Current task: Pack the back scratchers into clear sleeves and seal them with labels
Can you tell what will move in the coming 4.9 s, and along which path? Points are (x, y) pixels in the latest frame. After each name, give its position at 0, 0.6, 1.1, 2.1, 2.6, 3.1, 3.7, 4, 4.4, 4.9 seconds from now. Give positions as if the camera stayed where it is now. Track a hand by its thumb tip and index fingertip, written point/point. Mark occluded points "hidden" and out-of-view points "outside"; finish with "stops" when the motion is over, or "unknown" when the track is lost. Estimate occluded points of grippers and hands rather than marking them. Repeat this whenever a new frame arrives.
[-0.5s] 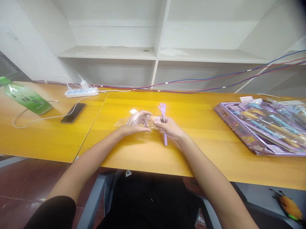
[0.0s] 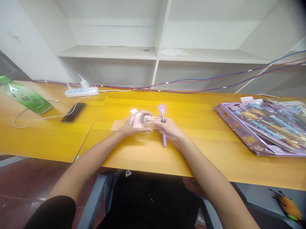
purple back scratcher: (164, 125) (175, 119) (169, 119) (171, 118) (168, 119) (163, 121) (156, 122) (149, 114) (147, 113) (139, 116)
clear plastic sleeve: (135, 122) (139, 116) (138, 114) (139, 114) (141, 116) (141, 116) (137, 112) (130, 108) (130, 110) (127, 112)
left hand: (152, 132)/(152, 116) (150, 120)/(146, 112) (149, 119)/(144, 110) (149, 120)/(144, 110) (152, 122)/(146, 113) (152, 123)/(149, 115) (149, 115)/(147, 115) (144, 111)/(140, 110) (146, 115)/(141, 115) (152, 122)/(149, 121)
right hand: (154, 122)/(160, 124) (171, 108)/(171, 112) (165, 118)/(167, 116) (167, 118)/(168, 118) (165, 120)/(166, 120) (159, 123)/(163, 121) (156, 124)/(160, 119) (161, 122)/(162, 120) (160, 120)/(161, 119) (155, 122)/(155, 121)

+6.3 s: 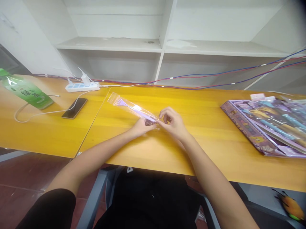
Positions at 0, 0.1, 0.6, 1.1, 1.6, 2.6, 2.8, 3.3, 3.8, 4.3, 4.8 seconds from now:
purple back scratcher: (137, 111) (137, 111) (139, 112) (132, 107) (134, 105) (140, 109) (141, 109) (145, 109) (148, 108) (150, 109) (161, 124)
clear plastic sleeve: (133, 109) (133, 109) (136, 112) (132, 106) (133, 104) (136, 103) (137, 104) (141, 102) (145, 101) (149, 103) (162, 119)
left hand: (160, 127)/(156, 124) (160, 127)/(155, 125) (153, 113)/(154, 121) (149, 109)/(149, 113) (154, 115)/(152, 115) (160, 125)/(158, 124) (160, 125)/(159, 122) (160, 126)/(157, 124) (157, 128)/(155, 126) (156, 127)/(155, 126) (160, 136)/(157, 138)
right hand: (155, 121)/(159, 119) (155, 121)/(158, 116) (154, 122)/(155, 119) (161, 116)/(158, 114) (157, 121)/(157, 120) (155, 121)/(158, 116) (154, 122)/(157, 120) (154, 125)/(159, 124) (154, 125)/(159, 125) (157, 123)/(158, 126) (160, 115)/(161, 116)

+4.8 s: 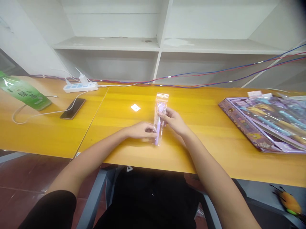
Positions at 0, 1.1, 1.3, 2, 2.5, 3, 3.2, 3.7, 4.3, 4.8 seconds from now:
purple back scratcher: (159, 123) (153, 138) (154, 140) (153, 138) (149, 135) (149, 136) (147, 137) (151, 141) (153, 142) (154, 143)
clear plastic sleeve: (160, 118) (152, 134) (152, 137) (152, 135) (148, 133) (149, 133) (147, 134) (151, 139) (153, 140) (154, 141)
small pink and white label: (135, 107) (135, 107) (136, 108) (136, 110) (136, 109) (137, 110) (138, 111) (157, 110) (155, 109) (151, 112)
left hand: (158, 135)/(155, 136) (145, 109)/(145, 110) (141, 107)/(140, 108) (144, 111)/(144, 106) (136, 108)/(138, 102) (135, 108)/(138, 103) (136, 108)/(139, 104) (143, 110)/(145, 110) (145, 109)/(148, 111) (143, 109)/(150, 110)
right hand: (158, 114)/(159, 114) (149, 130)/(146, 125) (149, 134)/(145, 129) (152, 119)/(150, 124) (136, 115)/(134, 107) (137, 112)/(135, 109) (140, 109)/(138, 107) (157, 106)/(157, 109) (156, 107)/(158, 105) (154, 110)/(154, 110)

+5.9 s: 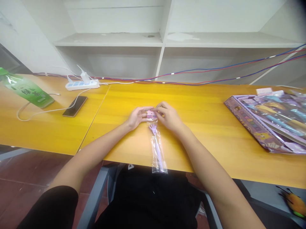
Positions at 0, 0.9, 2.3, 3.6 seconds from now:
left hand: (144, 107)/(154, 108) (149, 111)/(153, 107) (149, 112)/(150, 111) (150, 114)/(143, 111)
right hand: (155, 112)/(150, 112) (156, 115)/(150, 116) (156, 110)/(159, 114) (153, 112)/(160, 117)

